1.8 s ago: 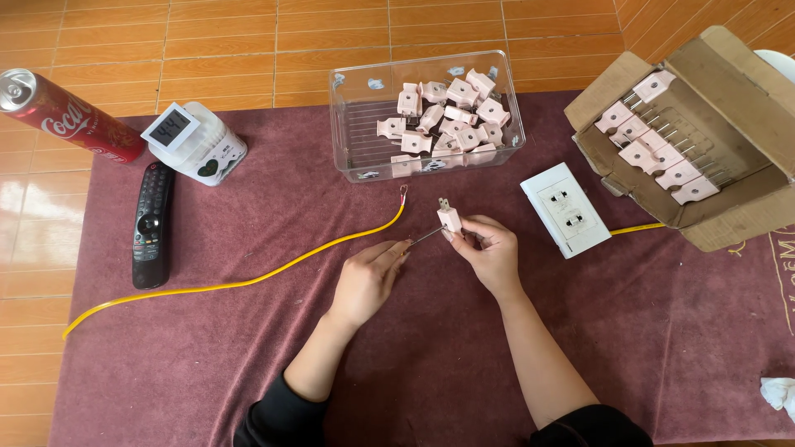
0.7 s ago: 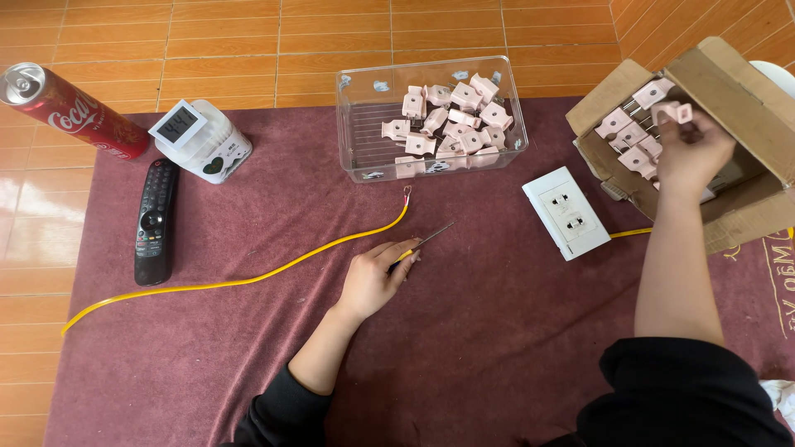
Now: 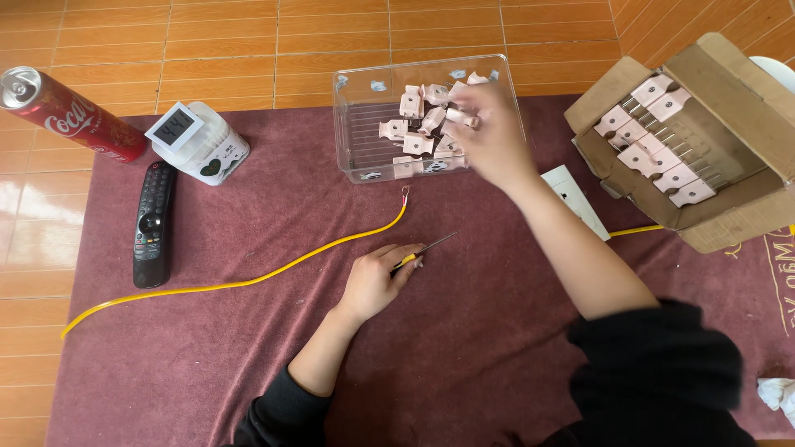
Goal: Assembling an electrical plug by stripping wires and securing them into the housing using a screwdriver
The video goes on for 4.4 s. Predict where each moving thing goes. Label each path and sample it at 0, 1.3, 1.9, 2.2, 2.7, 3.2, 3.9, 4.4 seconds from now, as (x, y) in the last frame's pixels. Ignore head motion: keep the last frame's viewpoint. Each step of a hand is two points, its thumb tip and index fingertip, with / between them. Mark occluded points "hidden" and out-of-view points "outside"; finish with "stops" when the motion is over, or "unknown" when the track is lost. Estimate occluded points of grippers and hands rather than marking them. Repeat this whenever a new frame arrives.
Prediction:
pink electrical plug: (394, 129) (481, 223) (474, 221) (465, 213) (462, 216) (455, 227) (461, 217) (457, 220)
yellow and blue screwdriver: (412, 256) (407, 253) (400, 246) (406, 251) (407, 250) (399, 256) (401, 239) (399, 246)
left hand: (414, 262)/(421, 251) (410, 260)/(417, 247) (405, 253)/(407, 240) (411, 257)/(410, 245) (408, 252)/(412, 240) (384, 237)/(400, 255) (401, 246)/(398, 221) (387, 235)/(400, 239)
right hand: (444, 125)/(453, 95) (496, 211)/(487, 203) (481, 222)/(468, 212) (481, 221)/(464, 209) (480, 220)/(464, 214) (459, 240)/(461, 221) (471, 229)/(469, 213) (467, 233)/(466, 217)

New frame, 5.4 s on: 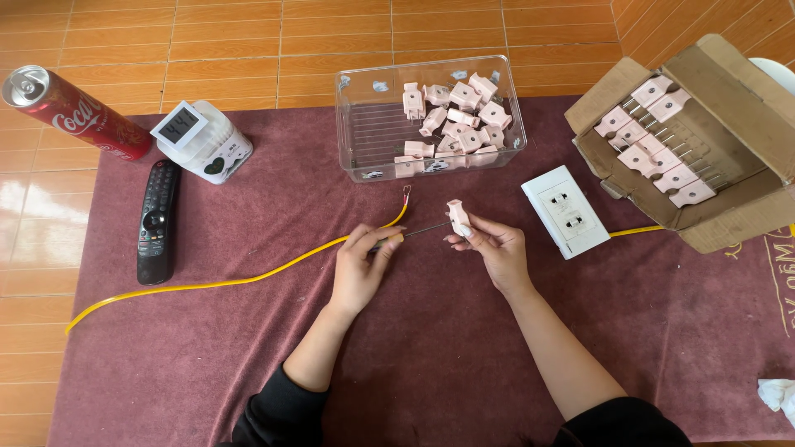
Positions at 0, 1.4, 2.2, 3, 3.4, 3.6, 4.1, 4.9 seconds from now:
pink electrical plug: (458, 217) (458, 219) (459, 218) (463, 218) (472, 223) (473, 228) (496, 225) (471, 235)
pink plug housing half: hidden hidden hidden hidden (493, 230) (495, 228) (517, 230) hidden
yellow and blue screwdriver: (399, 236) (397, 238) (399, 238) (400, 248) stops
metal plug prong: hidden hidden hidden hidden (472, 255) (477, 260) (469, 274) (469, 274)
left hand: (399, 241)/(401, 231) (404, 244)/(399, 222) (403, 244)/(403, 227) (388, 239)/(401, 241) (388, 239)/(401, 244) stops
right hand: (467, 230)/(467, 213) (464, 232)/(465, 211) (464, 232)/(465, 211) (466, 232)/(465, 208) (466, 232)/(468, 213) (470, 227)/(465, 220) (510, 216)/(494, 214) (469, 230)/(464, 201)

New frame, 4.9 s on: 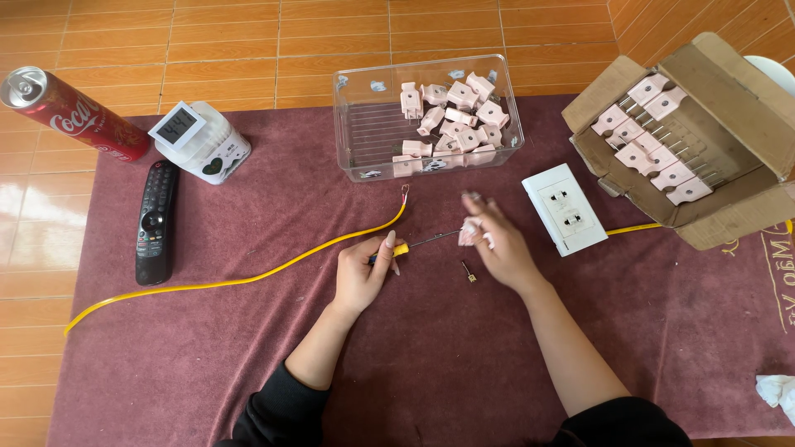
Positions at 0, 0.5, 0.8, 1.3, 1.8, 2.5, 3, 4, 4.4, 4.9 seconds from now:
pink electrical plug: (470, 232) (467, 232) (470, 229) (473, 190) stops
pink plug housing half: hidden hidden hidden (494, 218) (499, 210) (506, 198) stops
metal plug prong: hidden (454, 224) (461, 248) (461, 248) (461, 248) (461, 248) hidden hidden (465, 227) (466, 229)
right hand: (467, 228)/(462, 199) (464, 229)/(462, 220) (466, 225)/(461, 232) (487, 209)/(517, 180) (463, 232)/(464, 214) (476, 222)/(472, 209) (449, 263)/(433, 247) (460, 253)/(443, 235) (465, 235)/(454, 217) (469, 237)/(456, 221)

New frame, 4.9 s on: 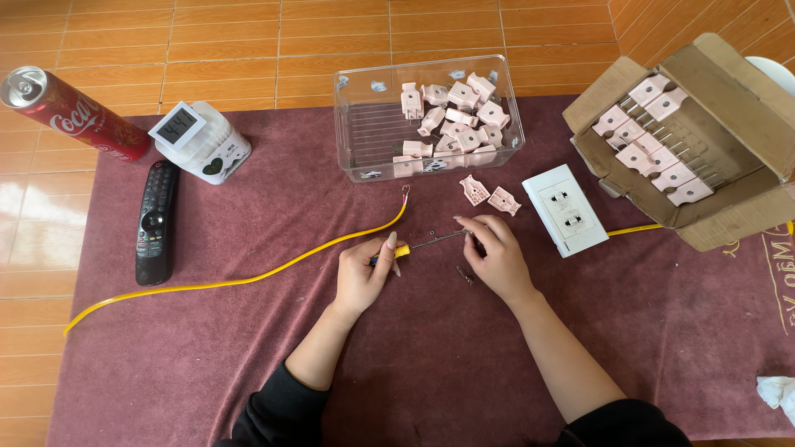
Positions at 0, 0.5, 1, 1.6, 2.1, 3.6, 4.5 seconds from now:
left hand: (392, 241)/(405, 248) (392, 241)/(405, 248) (393, 241)/(405, 248) (409, 251)/(411, 238) (408, 252)/(416, 245) (403, 243)/(401, 231) (409, 251)/(412, 245)
right hand: (470, 238)/(457, 221) (479, 221)/(480, 211) (476, 221)/(476, 210) (477, 225)/(472, 213) (473, 230)/(470, 226) (480, 222)/(477, 215) (472, 228)/(469, 222)

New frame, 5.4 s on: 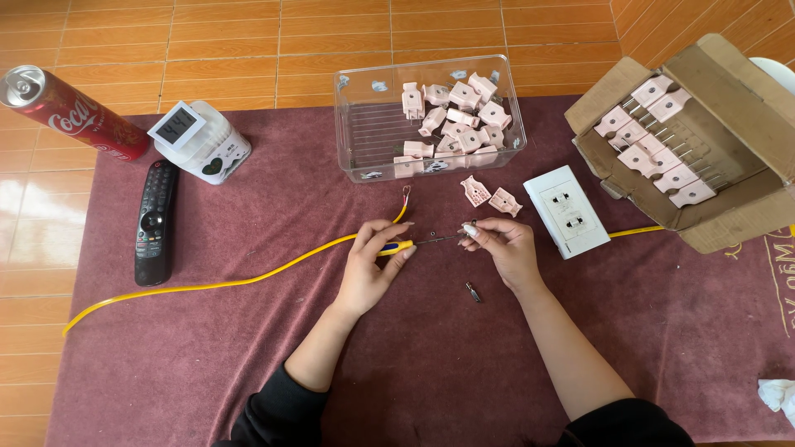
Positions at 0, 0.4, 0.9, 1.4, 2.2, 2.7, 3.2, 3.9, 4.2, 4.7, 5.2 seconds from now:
metal plug prong: (473, 292) (473, 292) (473, 292) (473, 292) (457, 261) (461, 253) (467, 234) (466, 239) stops
left hand: (410, 249)/(407, 225) (414, 253)/(409, 226) (415, 257)/(417, 240) (395, 239)/(401, 246) (393, 239)/(403, 244) (394, 240)/(403, 244) (407, 252)/(412, 249) (414, 258)/(418, 245) (414, 255)/(416, 243) (408, 250)/(416, 242) (410, 251)/(410, 228)
right hand: (473, 229)/(472, 224) (473, 229)/(471, 225) (477, 226)/(475, 221) (459, 253)/(466, 230) (465, 268)/(457, 261) (463, 258)/(457, 236) (481, 230)/(475, 221) (478, 232)/(475, 227) (477, 231)/(477, 220) (474, 233)/(473, 226) (472, 237)/(472, 231)

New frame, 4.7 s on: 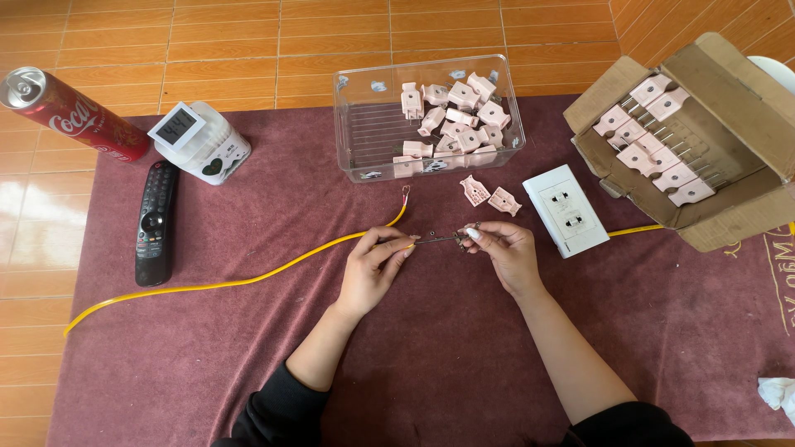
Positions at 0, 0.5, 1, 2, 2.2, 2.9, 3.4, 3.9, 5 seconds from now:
yellow and blue screwdriver: (409, 245) (405, 245) (405, 251) (408, 251) (397, 241) (383, 237) (397, 247) stops
metal plug prong: (462, 235) (461, 236) (460, 237) (464, 234) (464, 232) (479, 220) (477, 221) (475, 224) (449, 262)
left hand: (408, 249)/(416, 241) (410, 251)/(409, 227) (399, 242)/(408, 237) (413, 253)/(414, 234) (399, 242)/(396, 233) (381, 245)/(379, 228) (389, 242)/(372, 226) (387, 240)/(373, 237) (424, 277)/(417, 275)
right hand: (474, 233)/(473, 225) (472, 237)/(472, 230) (471, 237)/(471, 230) (475, 233)/(473, 226) (475, 232)/(473, 224) (480, 228)/(479, 216) (477, 229)/(477, 218) (475, 232)/(475, 221) (452, 258)/(449, 256)

